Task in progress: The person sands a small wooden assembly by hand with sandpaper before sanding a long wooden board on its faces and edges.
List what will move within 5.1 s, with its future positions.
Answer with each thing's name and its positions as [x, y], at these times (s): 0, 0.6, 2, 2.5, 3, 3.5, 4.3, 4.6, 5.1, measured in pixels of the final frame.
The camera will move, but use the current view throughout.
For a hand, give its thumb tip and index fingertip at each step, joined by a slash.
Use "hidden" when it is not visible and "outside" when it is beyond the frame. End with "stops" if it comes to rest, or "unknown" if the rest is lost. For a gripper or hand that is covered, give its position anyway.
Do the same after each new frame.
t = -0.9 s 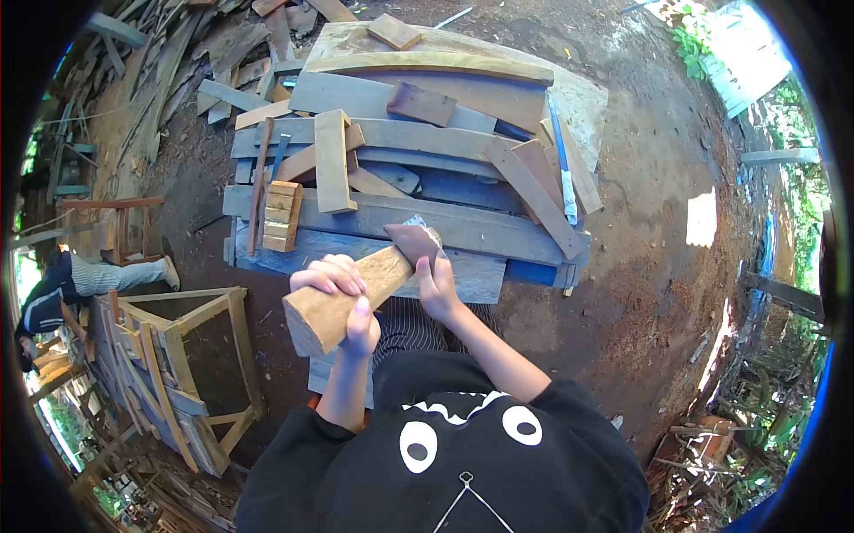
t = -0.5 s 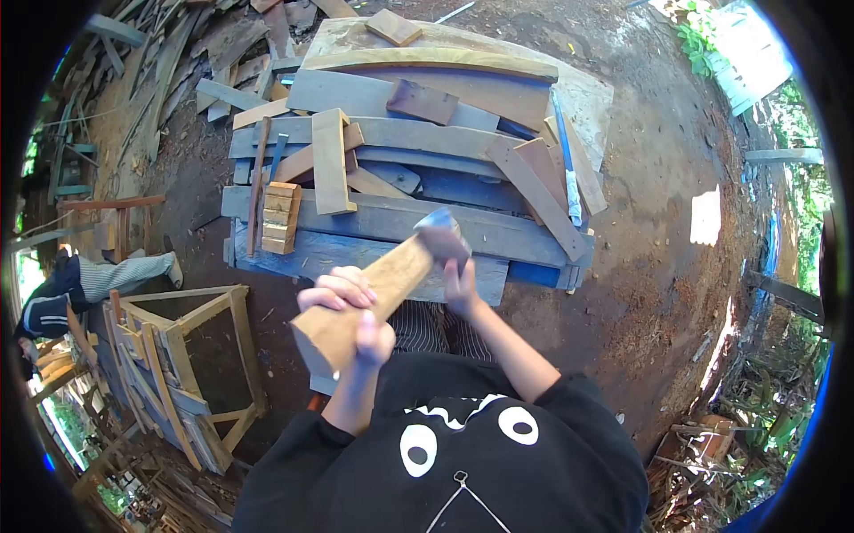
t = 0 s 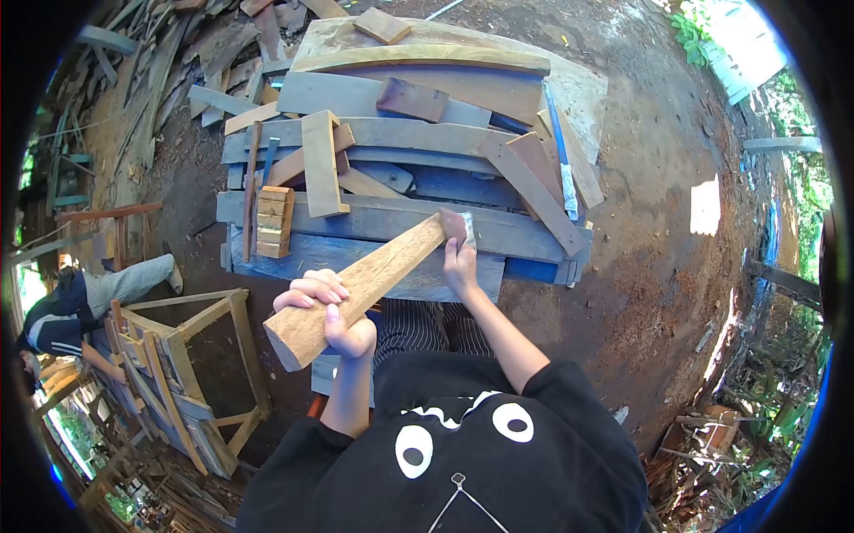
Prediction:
long light-brown wooden board: [370, 278] [365, 285] [368, 288] [371, 284] [373, 285] [388, 288] [420, 294] stops
folded reddish-brown sandpaper: [456, 227] [452, 230] [437, 228] [454, 216] [410, 248] [420, 231] [430, 229] [429, 227] [427, 249]
left hand: [332, 307]/[307, 295] [316, 319]/[295, 308] [337, 321]/[310, 310] [340, 318]/[310, 306] [347, 313]/[318, 301] [373, 328]/[340, 315] [417, 345]/[391, 330] [418, 345]/[398, 329] [417, 350]/[397, 338]
right hand: [448, 243]/[447, 233] [444, 250]/[444, 233] [441, 249]/[433, 245] [451, 227]/[448, 227] [421, 256]/[417, 237] [428, 247]/[420, 232] [447, 239]/[424, 226] [443, 239]/[426, 226] [443, 271]/[422, 239]

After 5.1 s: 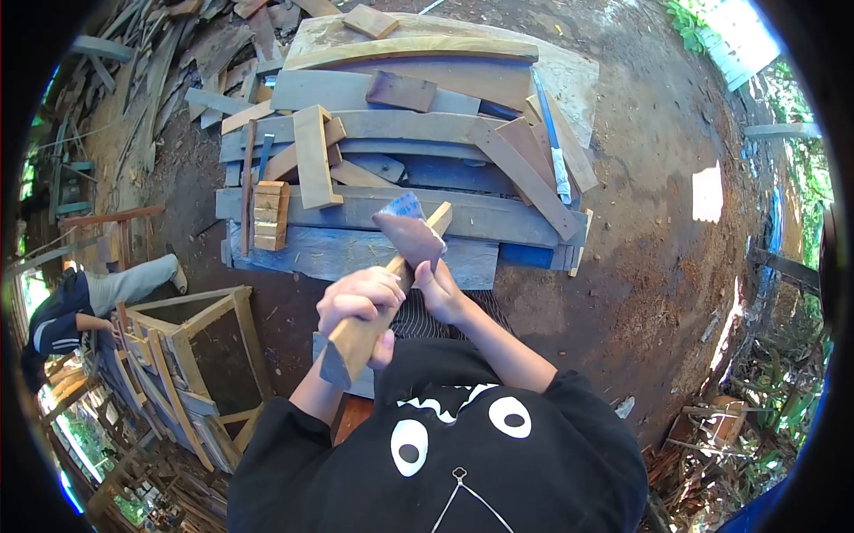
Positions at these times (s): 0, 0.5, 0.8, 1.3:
long light-brown wooden board: [392, 276] [413, 293] stops
folded reddish-brown sandpaper: [410, 231] [441, 211] [413, 248] [438, 225]
left hand: [394, 326]/[371, 312] [413, 342]/[401, 332] [409, 342]/[392, 328] [415, 351]/[404, 340]
right hand: [425, 251]/[405, 222] [448, 223]/[431, 219] [434, 261]/[413, 247] [454, 232]/[428, 225]

